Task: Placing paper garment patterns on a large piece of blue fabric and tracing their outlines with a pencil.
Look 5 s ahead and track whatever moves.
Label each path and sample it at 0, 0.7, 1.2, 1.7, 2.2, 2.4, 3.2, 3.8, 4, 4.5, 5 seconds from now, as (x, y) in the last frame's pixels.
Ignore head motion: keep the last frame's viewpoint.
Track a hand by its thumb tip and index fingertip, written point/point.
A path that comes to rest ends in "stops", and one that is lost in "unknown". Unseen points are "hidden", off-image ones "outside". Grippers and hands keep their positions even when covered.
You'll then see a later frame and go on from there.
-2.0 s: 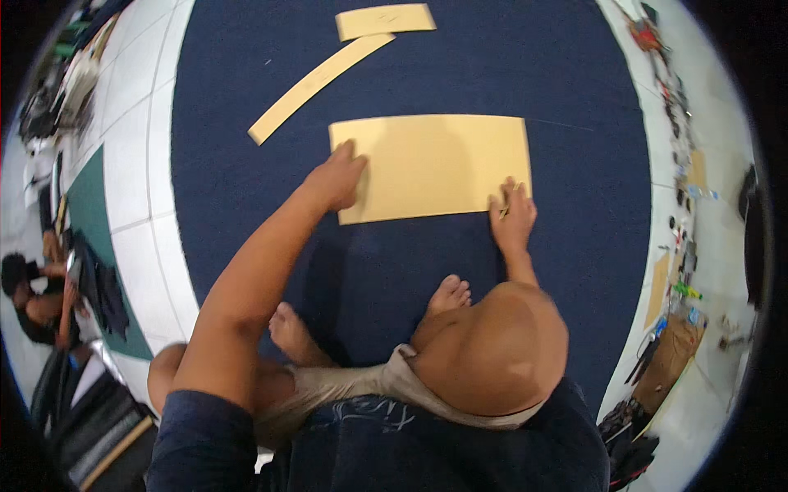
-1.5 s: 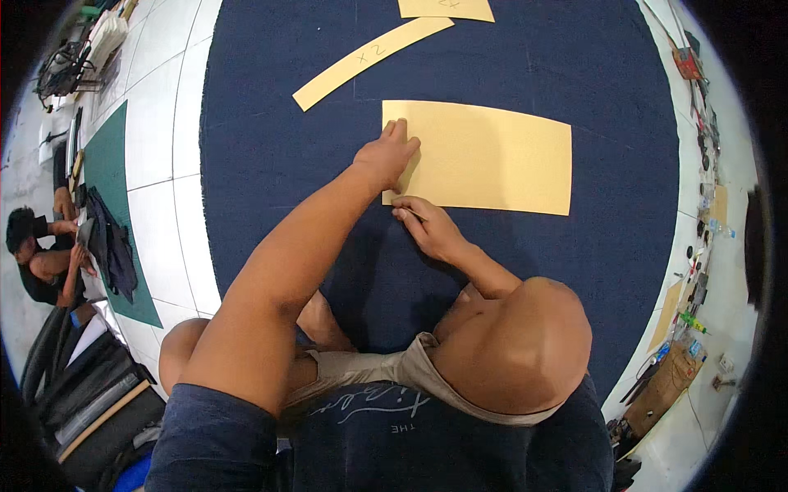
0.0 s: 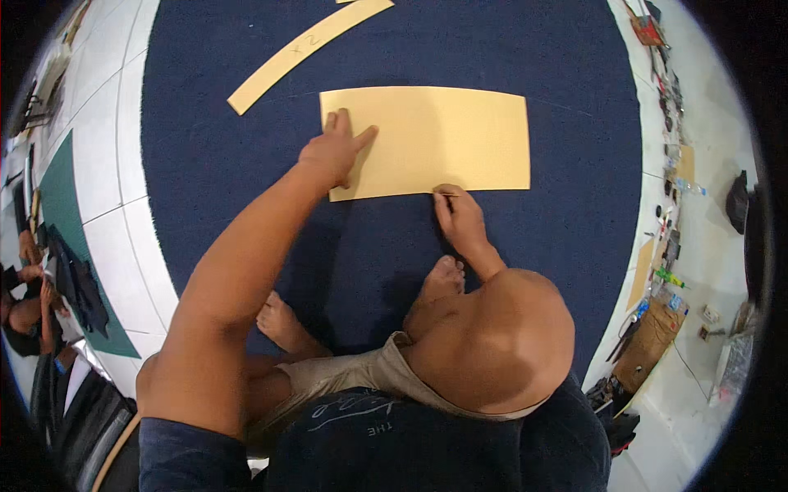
pencil: (448, 194) (504, 193) (537, 192) (541, 194) (539, 165) (538, 156) (531, 108) (532, 106) (533, 105) (534, 157) (533, 189)
right hand: (437, 198)/(437, 191) (456, 197)/(456, 192) (525, 191)/(525, 191) (536, 192)/(534, 191) (493, 197)/(492, 195) (433, 201)/(432, 197) (533, 109)/(529, 106) (532, 107)/(529, 103) (532, 107)/(530, 102) (531, 155)/(530, 151) (533, 187)/(532, 182)

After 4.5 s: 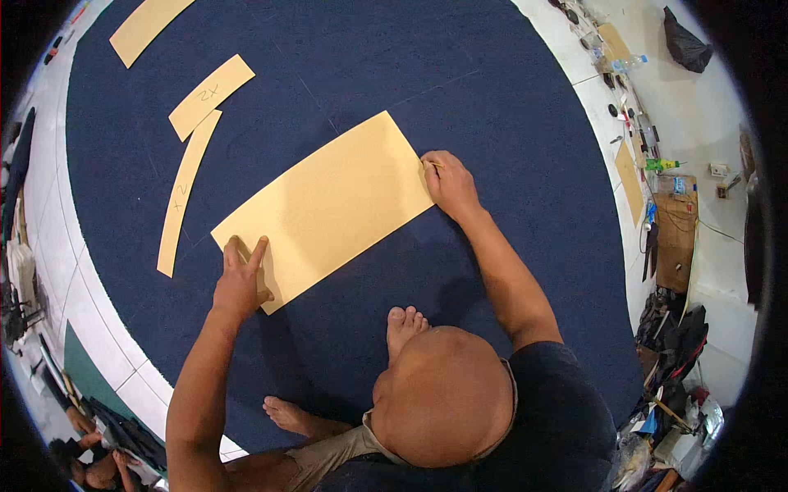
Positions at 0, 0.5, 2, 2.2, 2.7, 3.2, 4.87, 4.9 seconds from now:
large rectangular tan paper pattern: (326, 209) (326, 209) (326, 209) (331, 205) (472, 127) (473, 120) stops
pencil: (431, 161) (448, 193) hidden (334, 257) (489, 153) (487, 146) hidden hidden
left hand: (268, 301)/(262, 238) (265, 301)/(262, 237) (266, 300)/(260, 239) (270, 291)/(257, 236) (293, 279)/(267, 247) (295, 281)/(268, 246) (499, 475)/(477, 465) (504, 473)/(482, 464)
right hand: (425, 162)/(424, 157) (446, 192)/(444, 186) (372, 160)/(367, 153) (332, 260)/(331, 244) (478, 152)/(489, 138) (477, 143)/(488, 130) (641, 313)/(638, 311) (643, 304)/(639, 303)

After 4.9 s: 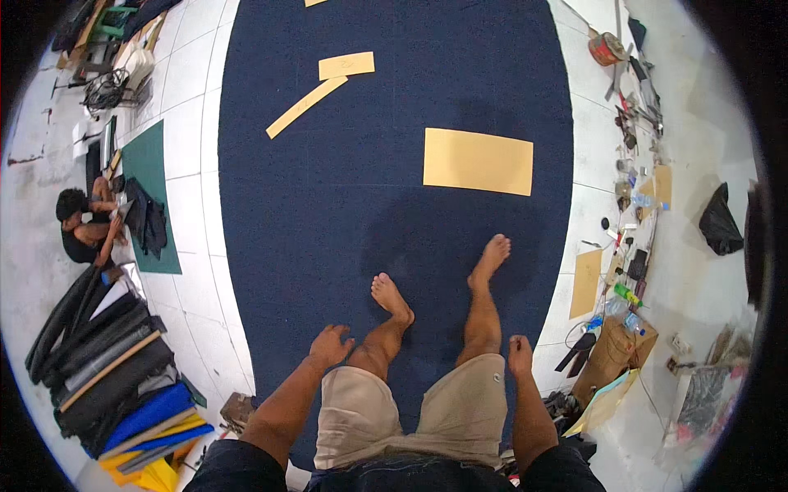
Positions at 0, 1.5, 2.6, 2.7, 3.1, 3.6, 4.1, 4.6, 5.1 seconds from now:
left hand: (351, 339)/(346, 328) (401, 191)/(395, 176) (420, 176)/(422, 146) stops
right hand: (508, 338)/(509, 338) (539, 182)/(539, 183) (524, 187)/(530, 176) stops

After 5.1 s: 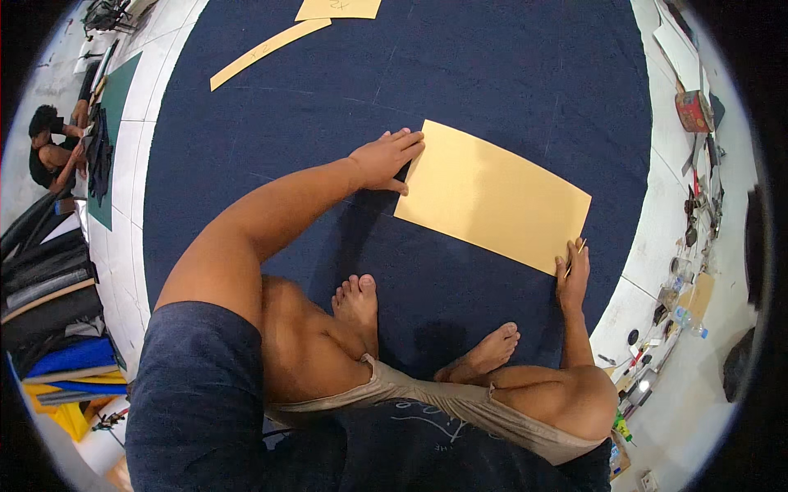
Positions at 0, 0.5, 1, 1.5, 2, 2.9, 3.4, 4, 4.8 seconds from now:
pencil: (577, 253) (579, 256) (576, 252) (576, 253) (574, 251) (598, 222) (557, 179) (599, 205) (597, 208)
right hand: (561, 260)/(573, 244) (561, 262)/(574, 246) (557, 261)/(569, 246) (558, 262)/(570, 247) (555, 261)/(568, 246) (587, 233)/(594, 220) (548, 172)/(545, 170) (592, 198)/(589, 198) (595, 205)/(592, 203)

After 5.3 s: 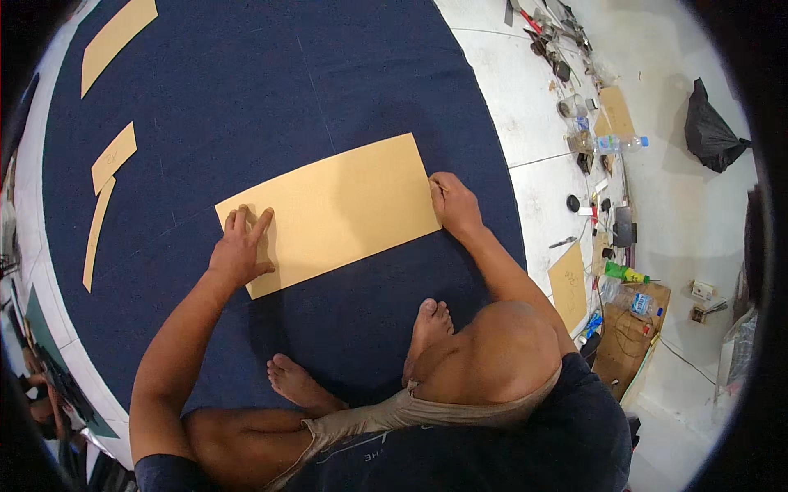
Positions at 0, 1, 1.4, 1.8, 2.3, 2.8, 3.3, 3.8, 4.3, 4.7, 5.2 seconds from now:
pencil: (435, 181) (450, 227) (414, 237) (374, 249) (320, 264) (271, 296) (291, 288) (332, 274) (451, 228) (463, 224) (358, 262)
right hand: (432, 182)/(432, 177) (452, 230)/(450, 226) (450, 227)/(449, 219) (449, 231)/(448, 227) (314, 267)/(310, 260) (273, 303)/(267, 296) (294, 294)/(290, 288) (338, 277)/(334, 269) (447, 229)/(446, 225) (459, 224)/(456, 222) (360, 269)/(357, 261)

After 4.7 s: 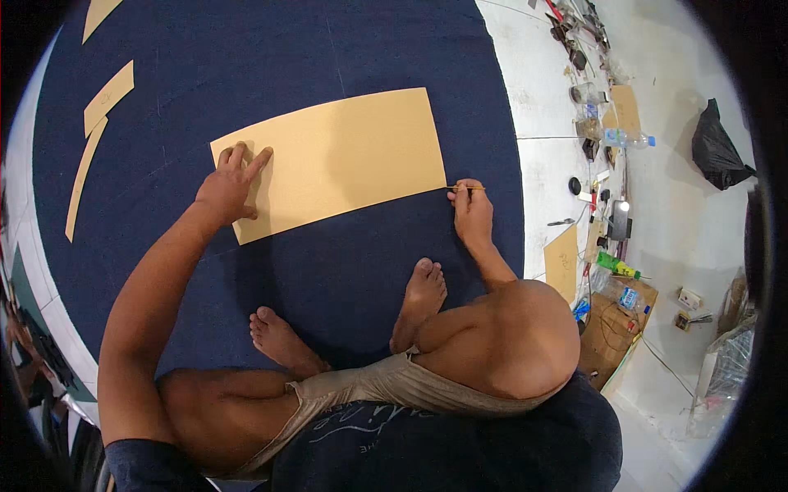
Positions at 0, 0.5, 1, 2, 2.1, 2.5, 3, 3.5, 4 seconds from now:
large rectangular tan paper pattern: (332, 159) (332, 159) (332, 159) (331, 166) (336, 164) (316, 161) (204, 86) (216, 108) (205, 114)
pencil: (465, 187) (355, 212) (459, 188) (398, 273) (401, 272) (402, 269) (404, 273) (405, 269) (403, 263)
left hand: (249, 222)/(267, 149) (248, 218)/(270, 147) (249, 217)/(267, 147) (240, 189)/(220, 150) (241, 185)/(223, 151) (217, 160)/(221, 152) (152, 162)/(152, 157) (173, 193)/(168, 194) (160, 197)/(152, 194)
right hand: (462, 186)/(459, 185) (357, 220)/(354, 211) (453, 191)/(450, 187) (392, 279)/(388, 274) (394, 281)/(390, 275) (398, 273)/(396, 269) stops

